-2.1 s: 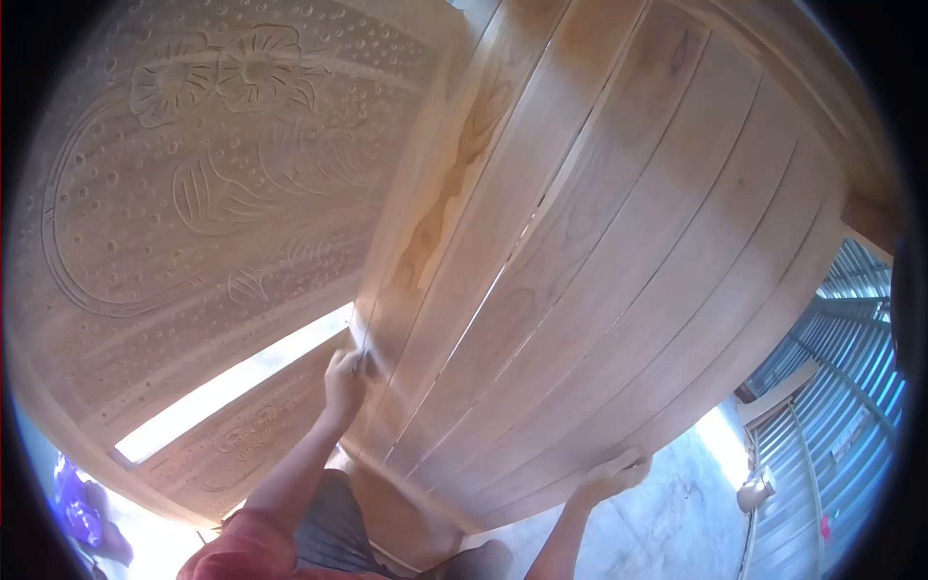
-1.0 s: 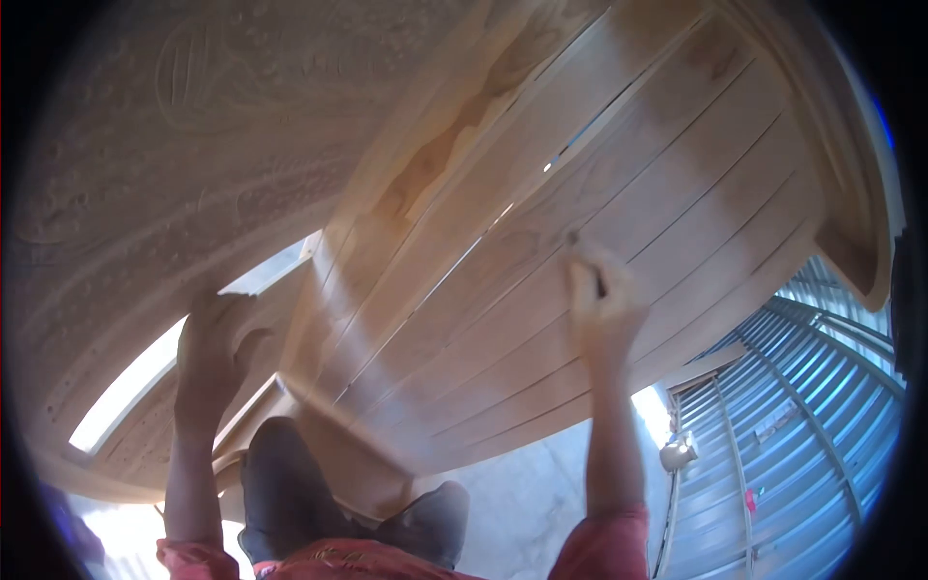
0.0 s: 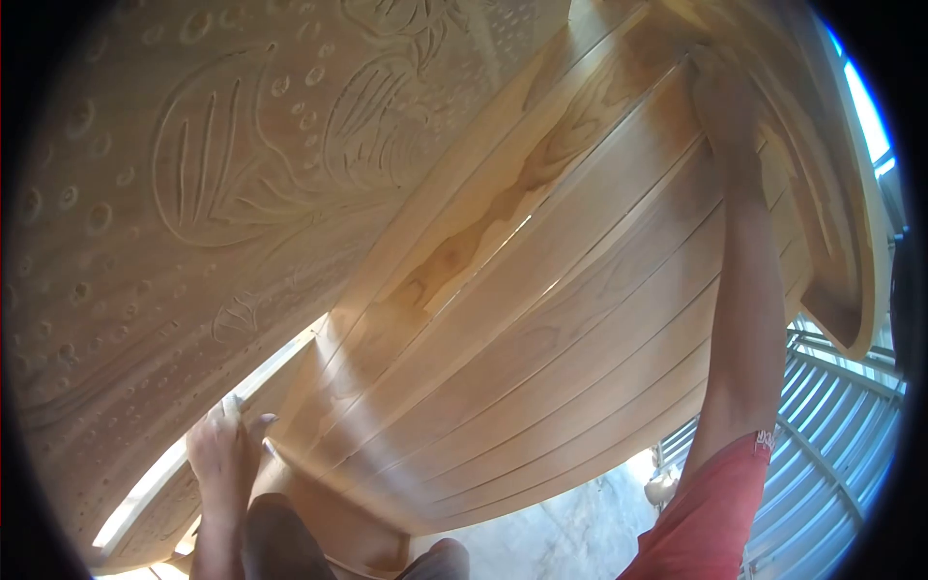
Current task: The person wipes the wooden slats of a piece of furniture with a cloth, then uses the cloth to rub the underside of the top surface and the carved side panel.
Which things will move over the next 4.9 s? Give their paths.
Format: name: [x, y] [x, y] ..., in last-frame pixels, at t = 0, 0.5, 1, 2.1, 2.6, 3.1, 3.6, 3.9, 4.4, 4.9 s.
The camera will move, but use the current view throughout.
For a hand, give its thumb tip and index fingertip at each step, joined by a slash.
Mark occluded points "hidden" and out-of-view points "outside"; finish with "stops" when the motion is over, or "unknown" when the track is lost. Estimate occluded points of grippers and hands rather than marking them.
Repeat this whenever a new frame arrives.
small grey sanding cloth: [697, 59] [728, 87] [702, 54] [745, 111] [698, 59] [718, 69] [762, 141] [748, 124] [757, 140] [721, 80]
right hand: [708, 66]/[696, 47] [724, 90]/[714, 67] [721, 87]/[709, 67] [737, 106]/[730, 96] [704, 66]/[692, 49] [710, 80]/[705, 66] [756, 139]/[752, 123] [752, 137]/[747, 126] [758, 140]/[747, 119] [737, 112]/[728, 102]

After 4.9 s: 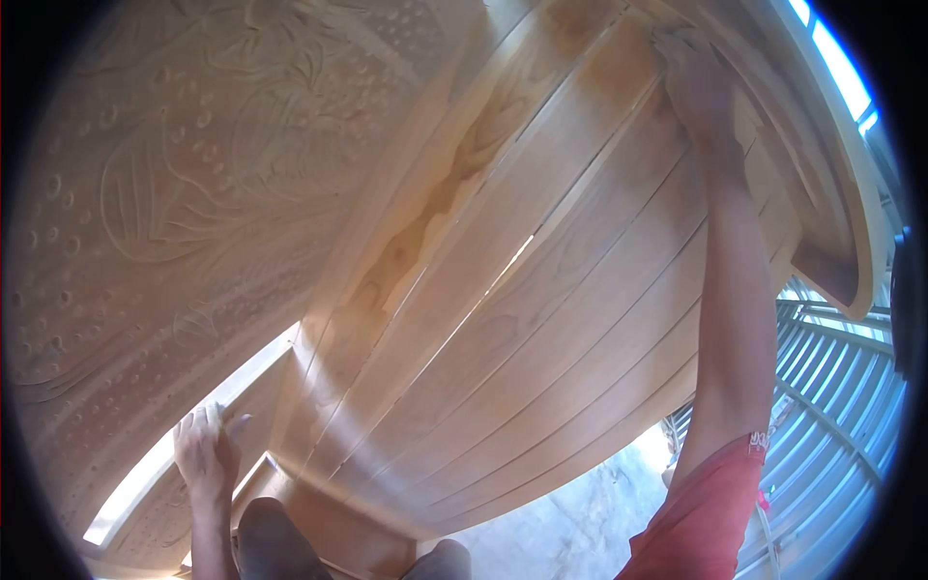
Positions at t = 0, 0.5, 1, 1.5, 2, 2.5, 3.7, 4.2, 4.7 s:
small grey sanding cloth: [668, 39] [714, 95] [745, 123] [712, 92] [674, 108] [679, 77] [683, 83] [710, 95] [712, 83]
right hand: [690, 69]/[681, 61] [722, 106]/[711, 87] [741, 124]/[738, 108] [710, 104]/[698, 84] [678, 128]/[667, 108] [681, 92]/[674, 82] [681, 103]/[668, 82] [702, 105]/[696, 91] [711, 105]/[698, 88]

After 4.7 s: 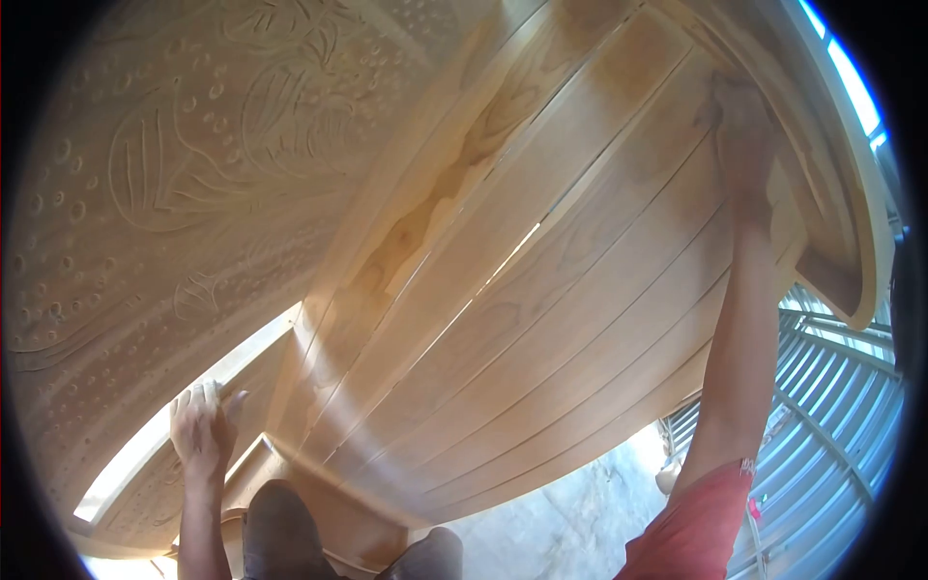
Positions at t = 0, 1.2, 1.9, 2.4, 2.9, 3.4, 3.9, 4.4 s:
small grey sanding cloth: [724, 84] [727, 89] [688, 73] [689, 80] [716, 86] [691, 55] [713, 84] [703, 65]
right hand: [722, 105]/[710, 88] [727, 104]/[711, 77] [697, 101]/[691, 91] [687, 100]/[669, 79] [712, 101]/[702, 84] [694, 69]/[689, 56] [706, 84]/[701, 68] [696, 65]/[693, 54]

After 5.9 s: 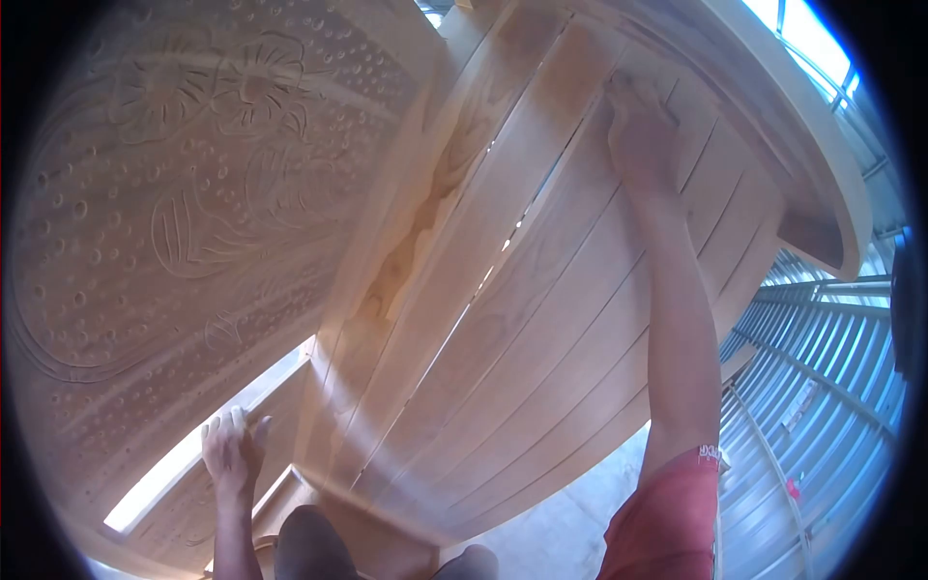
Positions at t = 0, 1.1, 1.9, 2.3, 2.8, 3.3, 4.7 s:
small grey sanding cloth: [621, 84] [652, 79] [657, 79] [619, 51] [675, 85] [613, 174] [642, 125]
right hand: [630, 95]/[622, 78] [656, 89]/[640, 67] [662, 83]/[648, 63] [629, 63]/[624, 49] [676, 94]/[665, 75] [610, 196]/[598, 174] [640, 142]/[637, 121]

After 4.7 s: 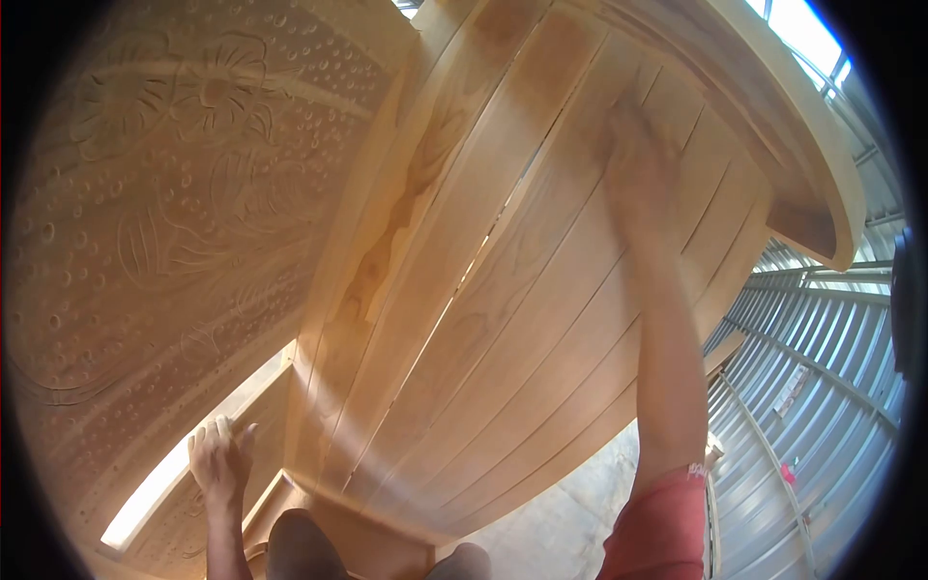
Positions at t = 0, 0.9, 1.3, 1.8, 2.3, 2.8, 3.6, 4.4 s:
small grey sanding cloth: [625, 115] [624, 104] [544, 204] [603, 72] [587, 126] [598, 89] [629, 110] [614, 73]
right hand: [623, 131]/[620, 110] [624, 123]/[612, 109] [547, 223]/[533, 202] [602, 81]/[594, 64] [581, 150]/[574, 132] [591, 113]/[583, 98] [627, 131]/[615, 114] [605, 82]/[597, 67]

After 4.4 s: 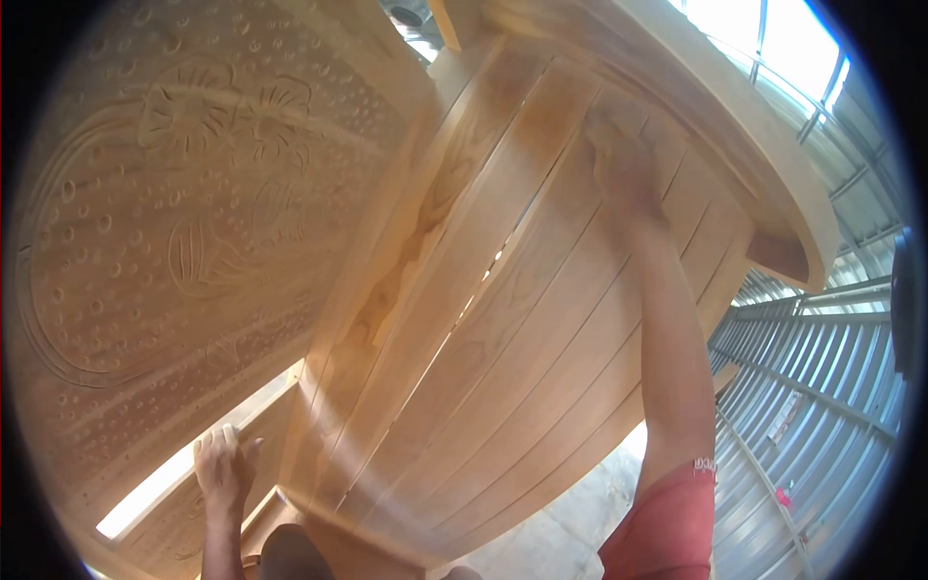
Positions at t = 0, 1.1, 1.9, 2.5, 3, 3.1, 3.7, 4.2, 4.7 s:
small grey sanding cloth: [605, 125] [621, 154] [429, 526] [509, 332] [642, 127] [642, 137] [425, 412] [554, 144] [582, 132]
left hand: [252, 445]/[231, 439] [254, 440]/[232, 438] [429, 520]/[437, 518] [529, 325]/[521, 320] [649, 114]/[638, 106] [654, 115]/[644, 107] [422, 409]/[419, 403] [568, 140]/[556, 132] [588, 123]/[571, 116]
right hand: [597, 133]/[590, 120] [617, 169]/[614, 152] [444, 516]/[448, 500] [594, 452]/[617, 450] [589, 447]/[609, 443] stops

